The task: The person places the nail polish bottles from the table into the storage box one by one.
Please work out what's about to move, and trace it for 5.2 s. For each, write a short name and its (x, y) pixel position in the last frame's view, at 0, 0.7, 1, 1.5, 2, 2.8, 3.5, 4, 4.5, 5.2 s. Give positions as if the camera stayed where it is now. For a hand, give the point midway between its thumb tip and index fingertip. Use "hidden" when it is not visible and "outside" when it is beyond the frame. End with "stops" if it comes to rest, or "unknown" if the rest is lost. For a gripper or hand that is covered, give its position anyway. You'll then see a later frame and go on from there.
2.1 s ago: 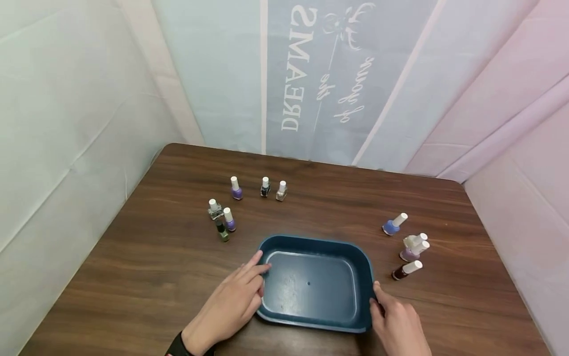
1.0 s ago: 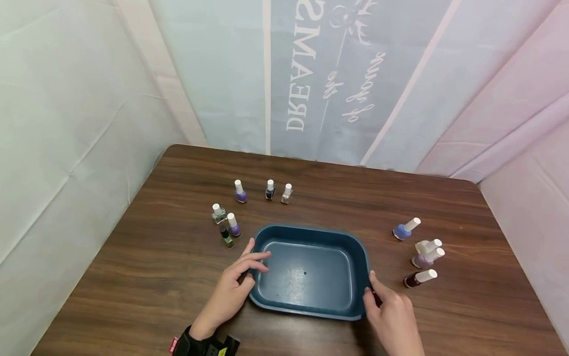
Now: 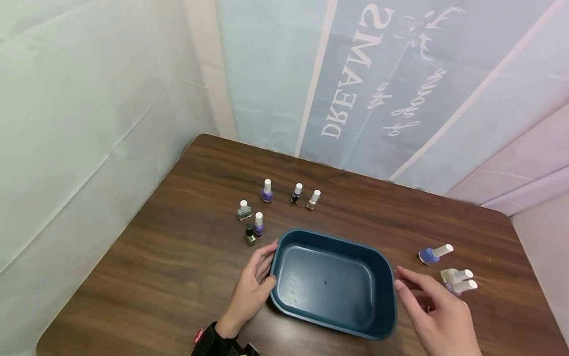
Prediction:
right hand: (403, 276) (335, 201) (328, 194) (325, 197) (322, 199) (322, 200) (322, 201) (322, 195) (323, 193) (318, 213)

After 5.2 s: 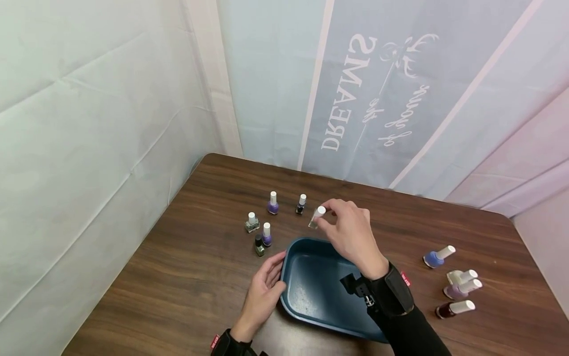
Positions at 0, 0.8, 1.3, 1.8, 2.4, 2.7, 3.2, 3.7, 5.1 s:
small clear nail polish bottle with white cap: (317, 217) (312, 235) (310, 242) (305, 249) (300, 255) stops
right hand: (321, 218) (317, 236) (314, 244) (309, 252) (304, 258) stops

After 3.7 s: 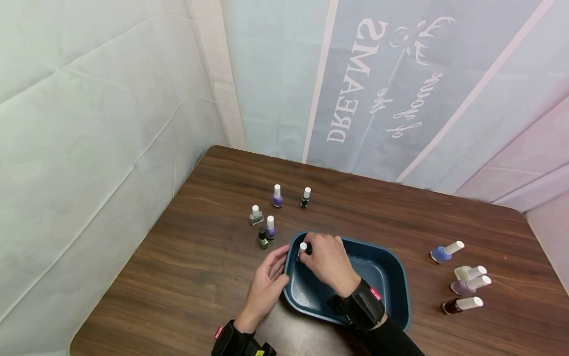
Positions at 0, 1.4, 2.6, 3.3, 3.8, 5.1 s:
right hand: (306, 254) (308, 256) (320, 251) (358, 252) (397, 260) (494, 300)

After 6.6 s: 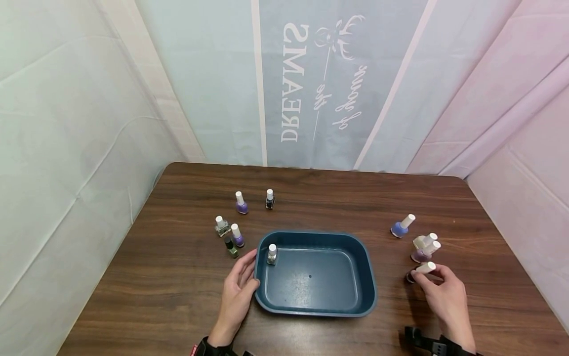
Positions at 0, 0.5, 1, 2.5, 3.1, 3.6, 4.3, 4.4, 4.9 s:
dark red nail polish bottle with white cap: (421, 272) (421, 272) (421, 272) (420, 269) (417, 264) (414, 263) (408, 258) (407, 258) (400, 254)
right hand: (427, 272) (426, 273) (427, 274) (426, 270) (423, 265) (420, 263) (411, 258) (410, 257) (404, 256)

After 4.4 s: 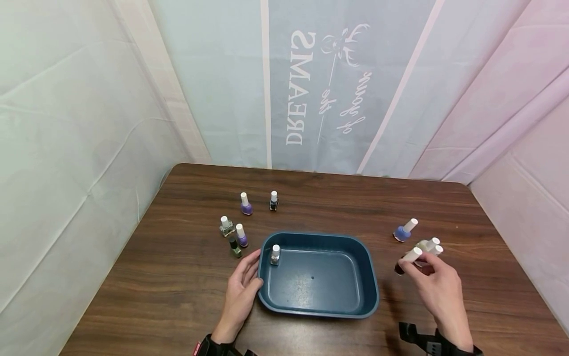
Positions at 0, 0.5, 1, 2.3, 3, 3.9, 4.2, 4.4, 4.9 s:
dark red nail polish bottle with white cap: (409, 260) (403, 256) (394, 251) (347, 244) (328, 241) (308, 243) (303, 245) (299, 247) (296, 249)
right hand: (412, 260) (406, 258) (396, 252) (351, 246) (330, 244) (310, 246) (303, 248) (301, 250) (298, 253)

